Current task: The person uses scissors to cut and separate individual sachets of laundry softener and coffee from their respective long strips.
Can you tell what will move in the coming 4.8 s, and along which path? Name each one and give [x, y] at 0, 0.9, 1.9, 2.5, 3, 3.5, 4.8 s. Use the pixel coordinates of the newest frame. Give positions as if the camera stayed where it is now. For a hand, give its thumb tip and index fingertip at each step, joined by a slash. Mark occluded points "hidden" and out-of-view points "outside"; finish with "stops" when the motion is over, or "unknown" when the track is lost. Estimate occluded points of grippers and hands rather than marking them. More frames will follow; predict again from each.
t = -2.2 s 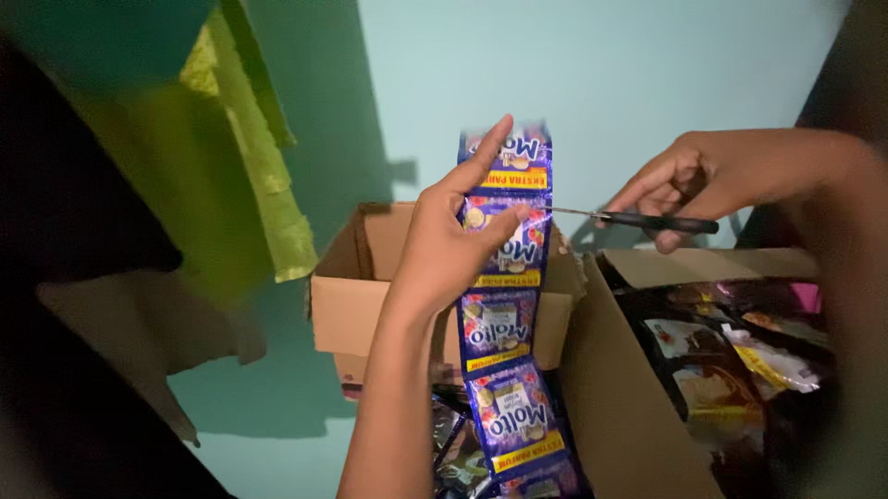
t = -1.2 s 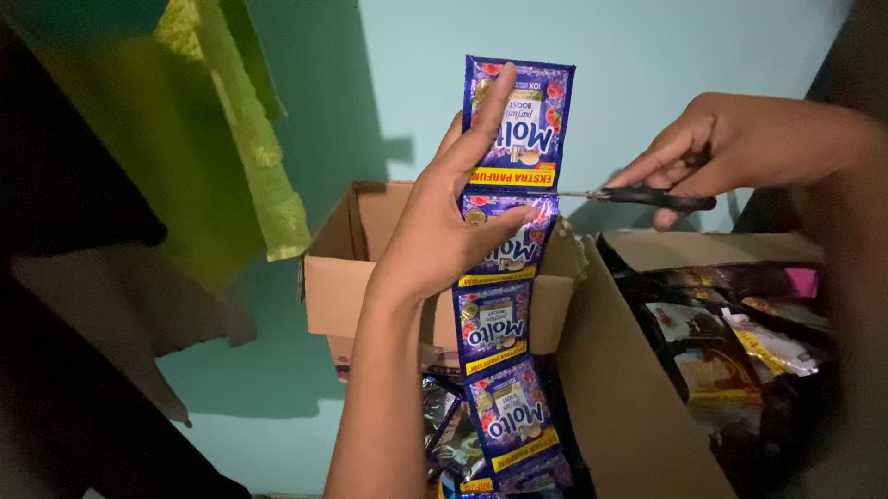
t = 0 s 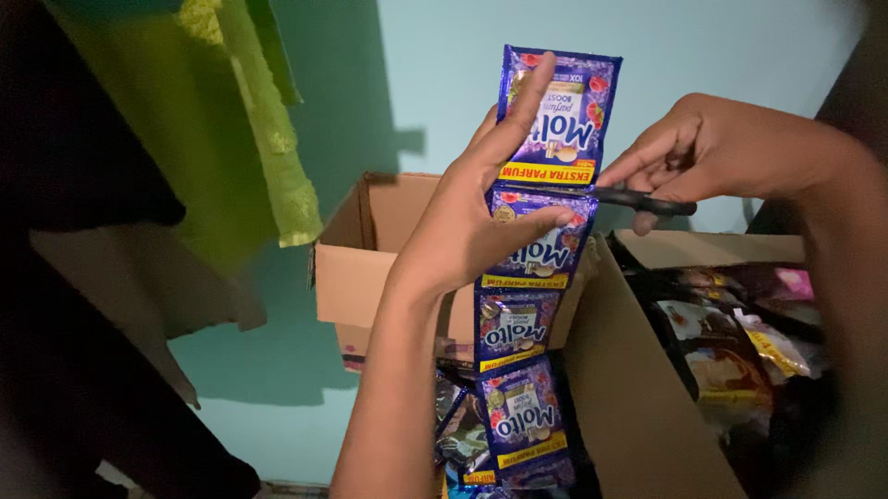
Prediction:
black-handled scissors: [617, 197] [625, 201] [575, 115] [669, 102] [659, 181] [653, 180] [628, 189]
strip of purple Molto sachets: [527, 277] [543, 279] [526, 302] [515, 206] [531, 216] [531, 205] [549, 230]
left hand: [578, 231]/[549, 57] [568, 235]/[577, 112] [546, 192]/[532, 131] [520, 179]/[534, 75] [546, 201]/[551, 87] [545, 194]/[550, 85] [570, 232]/[572, 89]
right hand: [662, 198]/[607, 185] [645, 201]/[607, 196] [569, 181]/[551, 150] [662, 153]/[637, 119] [684, 225]/[628, 184] [674, 215]/[637, 181] [662, 195]/[622, 178]

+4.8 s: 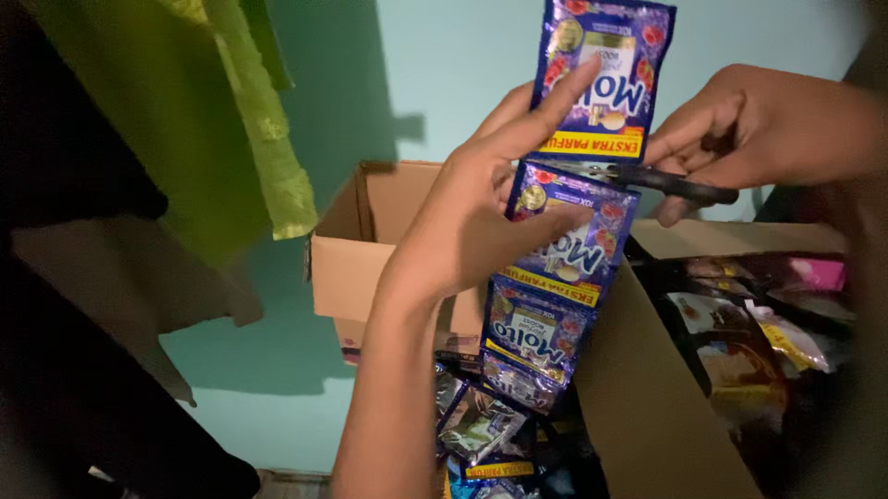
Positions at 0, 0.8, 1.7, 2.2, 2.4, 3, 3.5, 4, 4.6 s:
black-handled scissors: [645, 177] [638, 70] [710, 179] [703, 181] [701, 179] [682, 185] [665, 187] [665, 174] [620, 86]
strip of purple Molto sachets: [569, 222] [554, 253] [546, 200] [557, 205] [561, 202] [565, 209] [574, 221] [560, 273] [553, 251]
left hand: [591, 225]/[602, 65] [569, 152]/[526, 49] [579, 182]/[578, 60] [592, 211]/[603, 63] [596, 211]/[610, 59] [592, 227]/[601, 72] [609, 229]/[609, 84] [610, 247]/[619, 62] [581, 169]/[532, 94]
right hand: [682, 185]/[639, 165] [623, 129]/[612, 98] [735, 225]/[677, 194] [717, 219]/[673, 190] [732, 214]/[685, 185] [705, 193]/[658, 178] [695, 206]/[644, 184] [704, 202]/[659, 173] [596, 151]/[583, 115]

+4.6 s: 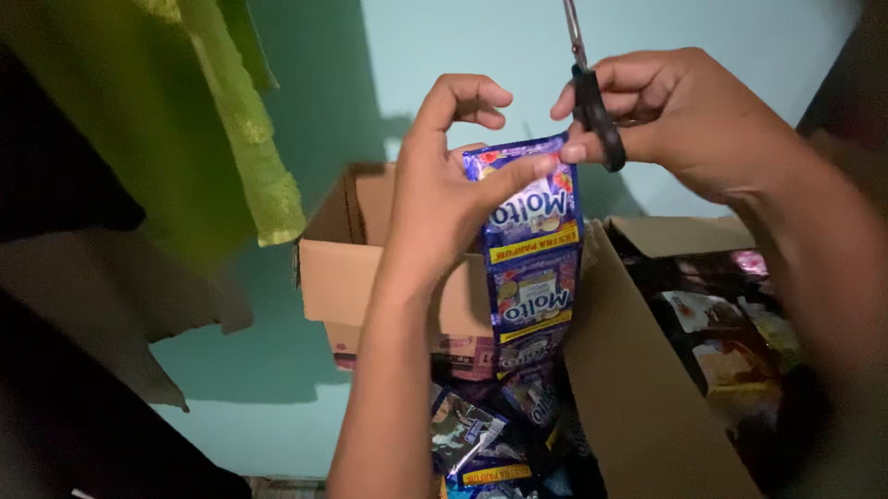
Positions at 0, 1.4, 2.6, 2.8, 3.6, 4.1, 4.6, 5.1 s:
black-handled scissors: [588, 94] [646, 173] [638, 188] [639, 187] [625, 187] [619, 186] [608, 140] [673, 13]
strip of purple Molto sachets: [531, 256] [507, 189] [523, 216] [524, 219] [530, 231] [526, 235] [486, 272] [520, 237]
left hand: [553, 176]/[504, 104] [524, 175]/[523, 51] [553, 205]/[548, 57] [555, 211]/[547, 61] [564, 230]/[551, 73] [564, 238]/[561, 57] [500, 159]/[473, 114] [541, 175]/[478, 58]
right hand: [569, 157]/[555, 122] [675, 201]/[633, 173] [648, 211]/[606, 187] [654, 232]/[611, 194] [645, 214]/[602, 196] [635, 213]/[606, 198] [600, 177]/[590, 157] [621, 62]/[625, 41]

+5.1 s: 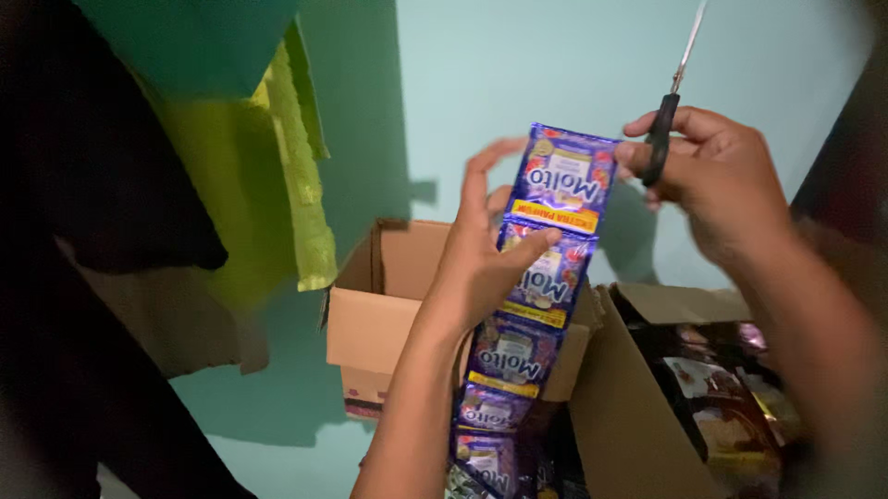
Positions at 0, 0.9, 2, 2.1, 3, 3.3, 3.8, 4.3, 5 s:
black-handled scissors: [665, 118] [643, 256] [632, 256] [629, 259] [617, 262] [626, 266] [570, 188] [681, 204] [665, 252]
strip of purple Molto sachets: [534, 291] [520, 283] [525, 287] [534, 288] [544, 298] [514, 345] [523, 344] [542, 287] [545, 280]
left hand: [554, 240]/[505, 143] [555, 254]/[540, 144] [564, 258]/[547, 138] [565, 268]/[551, 147] [580, 286]/[569, 147] [574, 271]/[543, 132] [543, 203]/[513, 155] [542, 224]/[559, 162] [580, 253]/[567, 153]
right hand: [623, 152]/[627, 135] [663, 293]/[642, 276] [638, 295]/[608, 276] [637, 302]/[601, 277] [644, 279]/[604, 267] [653, 293]/[619, 273] [555, 231]/[546, 213] [676, 247]/[660, 228] [682, 297]/[648, 271]

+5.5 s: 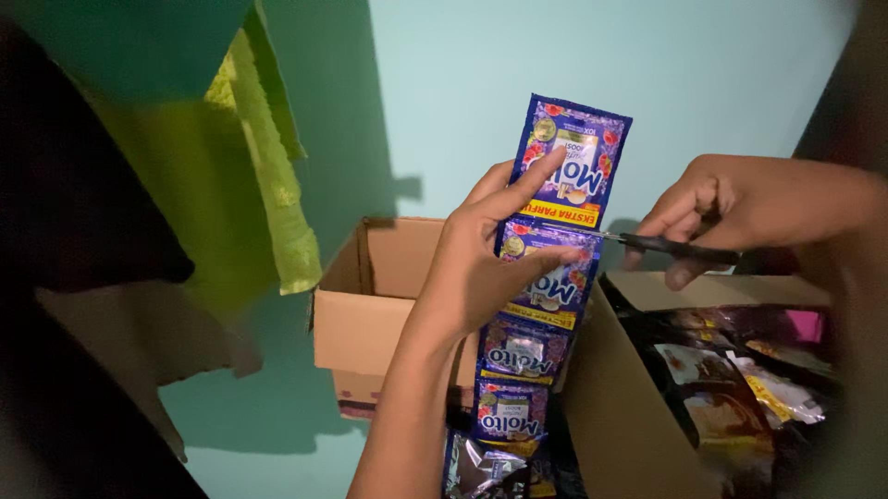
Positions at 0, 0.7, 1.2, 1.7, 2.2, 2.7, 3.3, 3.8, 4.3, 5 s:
black-handled scissors: [652, 244] [641, 256] [580, 179] [662, 171] [665, 248] [660, 257] [644, 250] [636, 253] [618, 254] [616, 257]
strip of purple Molto sachets: [544, 277] [550, 344] [535, 312] [545, 295] [532, 291] [532, 295] [519, 290] [533, 294] [539, 299] [541, 310]
left hand: [581, 259]/[567, 143] [605, 295]/[602, 150] [556, 213]/[524, 164] [554, 231]/[560, 161] [571, 254]/[555, 154] [573, 262]/[564, 156] [558, 259]/[545, 150] [573, 271]/[563, 157] [579, 278]/[565, 154] [579, 300]/[567, 159]
right hand: [675, 287]/[637, 267] [652, 277]/[630, 268] [573, 224]/[556, 197] [651, 205]/[645, 189] [671, 293]/[647, 271] [681, 296]/[631, 278] [668, 289]/[627, 264] [646, 285]/[594, 264] [648, 284]/[587, 266] [627, 270]/[594, 267]

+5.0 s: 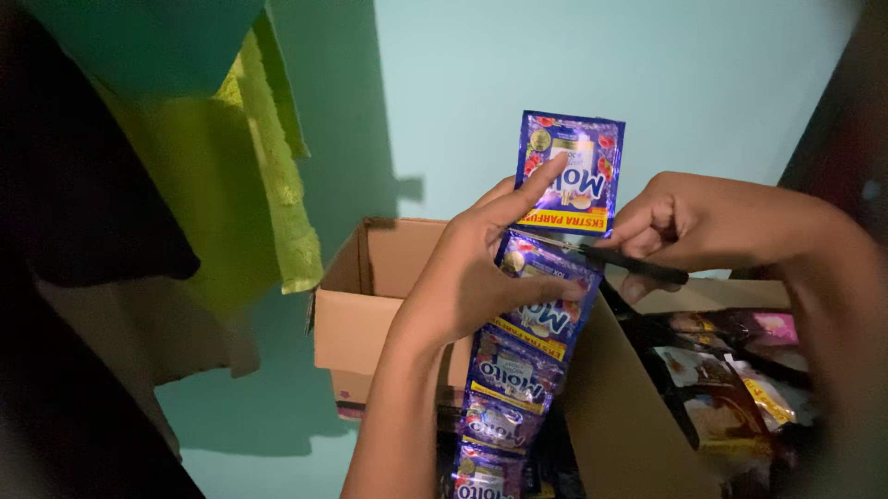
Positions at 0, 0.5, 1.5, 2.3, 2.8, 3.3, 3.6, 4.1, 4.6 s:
black-handled scissors: [613, 259] [624, 258] [652, 193] [624, 257] [621, 256] [616, 253] [616, 251] [620, 256] [609, 250]
strip of purple Molto sachets: [538, 312] [509, 361] [501, 278] [496, 275] [500, 268] [498, 267] [519, 269] [533, 280] [532, 286]
left hand: [577, 303]/[566, 161] [553, 291]/[524, 140] [511, 236]/[519, 152] [521, 239]/[516, 145] [527, 242]/[517, 151] [528, 242]/[515, 144] [552, 257]/[538, 148] [571, 269]/[559, 140] [568, 280]/[558, 142]
right hand: [624, 273]/[591, 269] [649, 284]/[613, 275] [645, 234]/[631, 220] [640, 295]/[602, 284] [629, 302]/[598, 284] [635, 300]/[594, 275] [632, 302]/[595, 274] [621, 300]/[587, 272] [623, 296]/[587, 270]

